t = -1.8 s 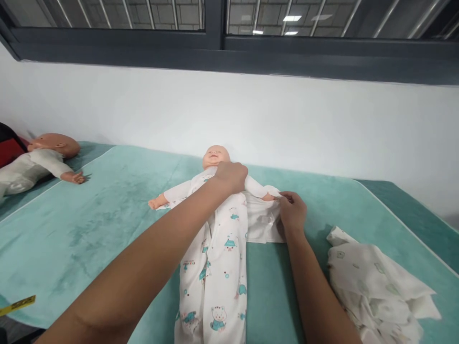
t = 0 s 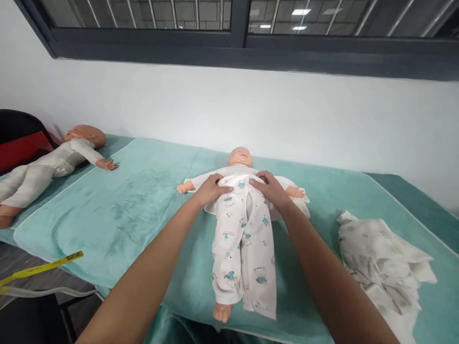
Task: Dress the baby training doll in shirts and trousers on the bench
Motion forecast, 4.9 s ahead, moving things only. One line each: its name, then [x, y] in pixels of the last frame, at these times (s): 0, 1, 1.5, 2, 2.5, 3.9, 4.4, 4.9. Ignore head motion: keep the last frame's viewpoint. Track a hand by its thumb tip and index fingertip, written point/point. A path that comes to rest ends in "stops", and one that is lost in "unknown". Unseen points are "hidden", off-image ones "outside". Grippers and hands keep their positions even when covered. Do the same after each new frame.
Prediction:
baby doll with white cloth body: [239, 183] [239, 183] [239, 183] [239, 183] [239, 183] [243, 197] [216, 183] [185, 167]
white trousers with teal print: [244, 239] [244, 250] [240, 259] [244, 277] outside [177, 253] [178, 232] [178, 232]
left hand: [233, 188]/[227, 186] [230, 224]/[228, 205] [228, 249]/[222, 231] [229, 316]/[220, 242] [228, 343]/[230, 287] [221, 265]/[226, 241] unknown
right hand: [251, 182]/[257, 180] [257, 222]/[264, 218] [256, 254]/[259, 242] [264, 322]/[261, 260] outside/[260, 327] [250, 175]/[256, 169] unknown

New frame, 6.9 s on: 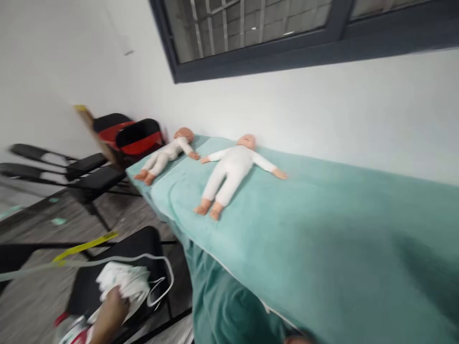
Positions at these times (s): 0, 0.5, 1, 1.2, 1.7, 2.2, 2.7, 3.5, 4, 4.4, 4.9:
white shirt with grey print: hidden hidden hidden hidden outside outside [289, 240] [298, 232] [358, 232] [403, 284] [355, 232]
white trousers with grey print: hidden outside outside [283, 245] [301, 232] [366, 246] outside outside stops

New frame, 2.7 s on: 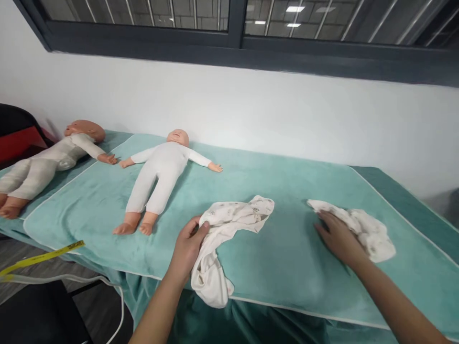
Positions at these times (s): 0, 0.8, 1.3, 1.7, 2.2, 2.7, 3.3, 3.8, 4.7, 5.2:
white shirt with grey print: [221, 234] [229, 222] [269, 208] [291, 239] [266, 207] [268, 213] [251, 198] [249, 192] [245, 194] [241, 193]
white trousers with grey print: [362, 229] [370, 241] stops
left hand: [211, 223]/[212, 224] [203, 201]/[211, 196] [247, 188]/[234, 188] [243, 178]/[236, 181] [203, 164]/[211, 158] [211, 170]/[204, 166] [239, 184]/[239, 175] [238, 181]/[234, 173] [205, 203]/[207, 197] [185, 186]/[183, 172]
right hand: [314, 224]/[314, 215] [278, 195]/[270, 186] [312, 174]/[301, 171] [288, 221]/[277, 215] [313, 184]/[300, 181] [308, 184]/[305, 181] [257, 186]/[259, 179] [256, 181]/[254, 176] [272, 221]/[272, 225] [227, 190]/[229, 181]

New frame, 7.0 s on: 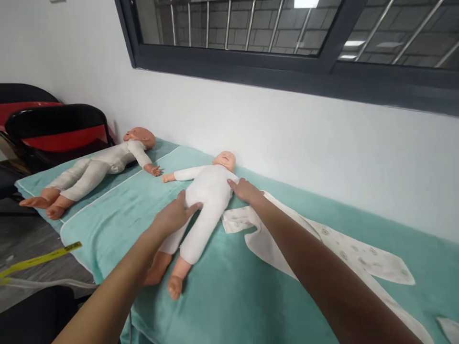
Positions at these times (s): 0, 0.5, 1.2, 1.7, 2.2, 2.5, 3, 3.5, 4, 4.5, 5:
baby doll with white cloth body: [211, 191] [210, 189] [228, 179] [361, 259] [358, 271] [356, 277] [361, 279] [349, 272] [342, 269] [349, 267] [339, 259]
white shirt with grey print: [301, 239] [301, 239] [301, 239] [301, 239] [301, 239] [301, 239] [289, 242] [284, 244] [300, 260] [290, 257] [281, 256]
left hand: [198, 201]/[186, 192] [192, 191]/[193, 192] [219, 186]/[215, 170] [361, 278]/[328, 242] [343, 282]/[320, 256] [292, 251]/[297, 240] [274, 222]/[271, 216] [261, 214]/[264, 214] [300, 240]/[295, 236] [276, 222]/[269, 220] [274, 215]/[271, 214]
right hand: [228, 178]/[237, 183] [234, 172]/[238, 180] [244, 141]/[238, 152] [355, 202]/[335, 209] [349, 219]/[338, 229] [298, 222]/[293, 214] [294, 211]/[291, 207] [289, 216]/[290, 220] [276, 219]/[279, 220] [367, 243]/[364, 268] [356, 245]/[350, 240]

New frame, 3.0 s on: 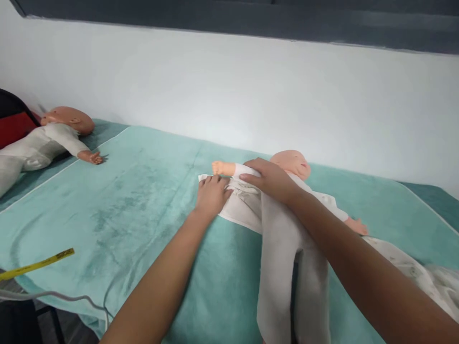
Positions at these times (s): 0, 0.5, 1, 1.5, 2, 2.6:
baby doll with white cloth body: [290, 225] [282, 221] [284, 219] [286, 215] [276, 210] [267, 211]
white shirt with grey print: [242, 205] [237, 209] [229, 220] [236, 219] [233, 219] [214, 200]
left hand: [230, 190]/[228, 185] [216, 184]/[220, 185] [233, 202]/[234, 199] [224, 190]/[221, 189] [226, 184]/[225, 183] [254, 185]/[257, 171]
right hand: [239, 175]/[240, 172] [233, 181]/[240, 185] [230, 187]/[235, 187] [309, 191]/[308, 213] [296, 195]/[297, 192] [284, 201]/[283, 194]

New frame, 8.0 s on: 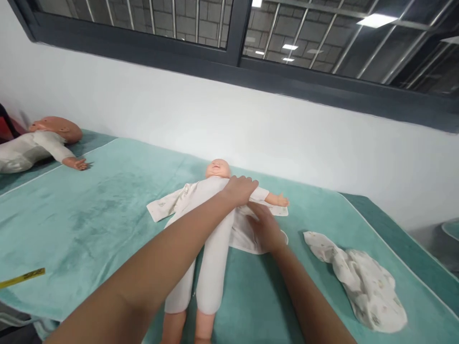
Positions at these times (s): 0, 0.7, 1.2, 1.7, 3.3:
baby doll with white cloth body: [212, 210] [205, 204] [209, 212] [215, 213] [215, 213]
white shirt with grey print: [245, 229] [261, 216] [237, 202] [223, 209] [220, 207]
white trousers with grey print: [362, 280] [362, 280] [362, 280] [362, 280] [353, 273]
left hand: [246, 194]/[254, 188] [241, 194]/[242, 188] [223, 177]/[229, 178] [193, 188]/[192, 189] unknown
right hand: [243, 216]/[242, 206] [285, 194]/[272, 195] [226, 216]/[219, 208] [226, 196]/[225, 188] [352, 280]/[360, 272]

